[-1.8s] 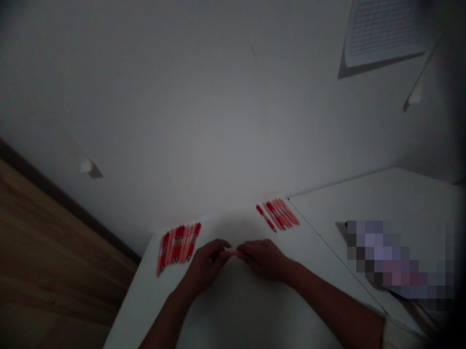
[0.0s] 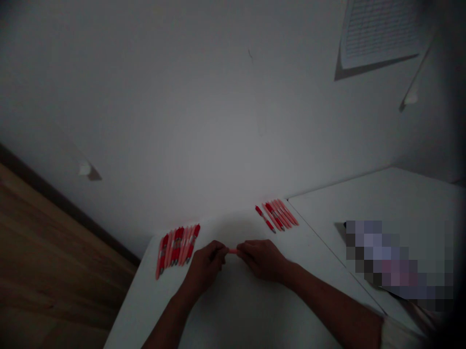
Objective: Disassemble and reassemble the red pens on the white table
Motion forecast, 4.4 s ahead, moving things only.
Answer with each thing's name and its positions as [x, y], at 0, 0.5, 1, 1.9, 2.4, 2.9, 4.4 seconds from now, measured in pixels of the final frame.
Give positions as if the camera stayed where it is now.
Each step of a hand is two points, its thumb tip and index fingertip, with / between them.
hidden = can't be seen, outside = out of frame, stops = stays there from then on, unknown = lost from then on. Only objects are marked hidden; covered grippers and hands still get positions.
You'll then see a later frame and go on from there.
translucent red pen grip section: [229, 251] [230, 252] [228, 252] [230, 251] [229, 249] [225, 246] [213, 241]
thin pen ink refill: hidden hidden hidden hidden hidden [236, 247] [238, 237]
left hand: [227, 250]/[227, 257] [227, 251]/[226, 258] [229, 253]/[228, 255] [226, 248]/[226, 259] [225, 248]/[226, 248] [222, 243]/[222, 246] [213, 241]/[209, 245]
right hand: [241, 255]/[240, 256] [240, 255]/[240, 256] [241, 255]/[239, 255] [241, 255]/[240, 255] [243, 253]/[239, 252] [241, 251]/[239, 249] [246, 240]/[246, 242]

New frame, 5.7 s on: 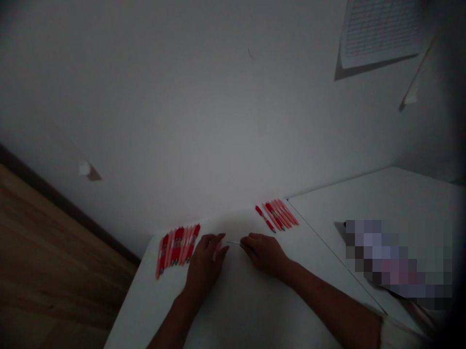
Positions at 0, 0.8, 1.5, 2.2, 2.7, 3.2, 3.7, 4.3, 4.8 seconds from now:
thin pen ink refill: [234, 242] [235, 241] [235, 241] [235, 241] [236, 246] [229, 235] [211, 237] [216, 239] [218, 239]
small metal pen spring: [229, 241] [228, 240] hidden hidden hidden [224, 250] stops
left hand: [225, 247]/[225, 235] [222, 247]/[224, 245] [223, 248]/[224, 239] [226, 250]/[227, 236] [228, 251]/[232, 248] [214, 242]/[217, 239] [203, 246]/[203, 247] [206, 245]/[204, 240] [214, 243]/[214, 238]
right hand: [244, 245]/[242, 247] [245, 243]/[244, 244] [245, 244]/[243, 244] [244, 245]/[243, 246] [242, 251]/[240, 251] [248, 237]/[246, 237] [248, 237]/[245, 237] [247, 239]/[244, 239] [247, 242]/[243, 237]

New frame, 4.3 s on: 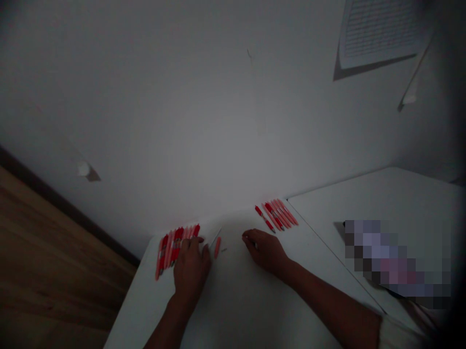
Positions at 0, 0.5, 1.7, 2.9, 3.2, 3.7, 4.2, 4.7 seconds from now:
translucent red pen barrel with clip: hidden [248, 240] [240, 237] [243, 233] stops
left hand: [205, 245]/[204, 240] [213, 244]/[214, 238] [228, 247]/[226, 244] [237, 252]/[238, 247] [238, 252]/[238, 248] [238, 251]/[239, 249] [235, 254]/[234, 255] [232, 254]/[231, 253]
right hand: [247, 239]/[244, 239] [247, 243]/[242, 237] [244, 232]/[243, 229] [242, 234]/[239, 231] [243, 233]/[239, 231] [243, 230]/[243, 233] [246, 226]/[246, 231] [245, 226]/[246, 231]

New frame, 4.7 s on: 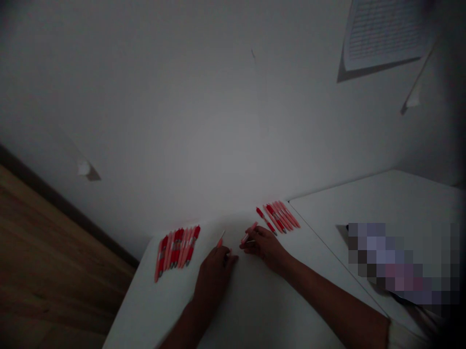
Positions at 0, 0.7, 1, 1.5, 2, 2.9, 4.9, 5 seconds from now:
translucent red pen barrel with clip: [248, 234] [248, 234] [247, 234] [242, 241] [248, 232] [254, 238] [259, 244] [259, 244]
left hand: [234, 257]/[232, 256] [230, 252]/[226, 257] [224, 246]/[224, 246] [234, 252]/[238, 251] [241, 258]/[242, 257] [237, 257]/[237, 260] unknown
right hand: [247, 229]/[248, 233] [246, 229]/[248, 233] [246, 229]/[247, 235] [241, 243]/[239, 242] [247, 231]/[244, 231] [252, 244]/[250, 232] [281, 211]/[281, 229] [280, 211]/[280, 229]

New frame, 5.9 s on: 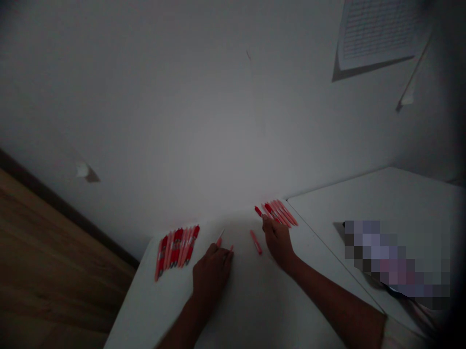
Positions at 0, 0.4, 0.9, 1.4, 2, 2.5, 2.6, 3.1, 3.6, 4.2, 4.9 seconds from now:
small pink pen clicker button: [232, 249] [234, 250] [236, 252] [230, 248] [227, 246] [227, 246] [227, 244] [222, 240] [224, 238] [232, 244] [233, 247]
left hand: [229, 252]/[229, 256] [231, 254]/[232, 257] [232, 255]/[234, 258] [227, 252]/[229, 254] [223, 250]/[225, 250] [223, 249]/[224, 249] [223, 249]/[224, 249] [221, 244]/[220, 244] [223, 242]/[224, 240] [230, 248]/[230, 247] [232, 252]/[233, 249]
right hand: [265, 218]/[270, 235] [246, 236]/[249, 237] [246, 256]/[238, 240] [245, 257]/[239, 239] [239, 259]/[241, 241] [242, 251]/[242, 248] [243, 249]/[242, 250] [237, 246]/[235, 245] [241, 234]/[240, 234] [240, 238]/[237, 236] [235, 246]/[238, 248]

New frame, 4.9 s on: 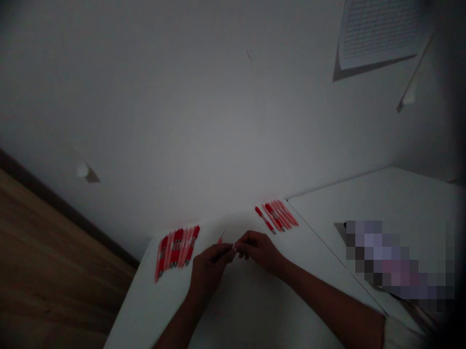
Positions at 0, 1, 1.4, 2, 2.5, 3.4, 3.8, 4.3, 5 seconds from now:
translucent red pen barrel with clip: hidden [250, 237] [249, 231] [242, 234] [241, 235] [240, 237] [240, 237] [239, 241] [236, 244]
left hand: [232, 252]/[233, 249] [226, 248]/[227, 243] [226, 247]/[227, 243] [229, 251]/[230, 249] [229, 250]/[230, 248] [228, 247]/[228, 243] [229, 247]/[229, 242] [228, 247]/[227, 243] [224, 244]/[224, 240]
right hand: [236, 246]/[238, 249] [250, 237]/[250, 236] [246, 230]/[243, 229] [247, 228]/[247, 231] [245, 232]/[246, 235] [244, 236]/[246, 236] [245, 235]/[246, 236] [243, 239]/[246, 237] [240, 245]/[243, 243]

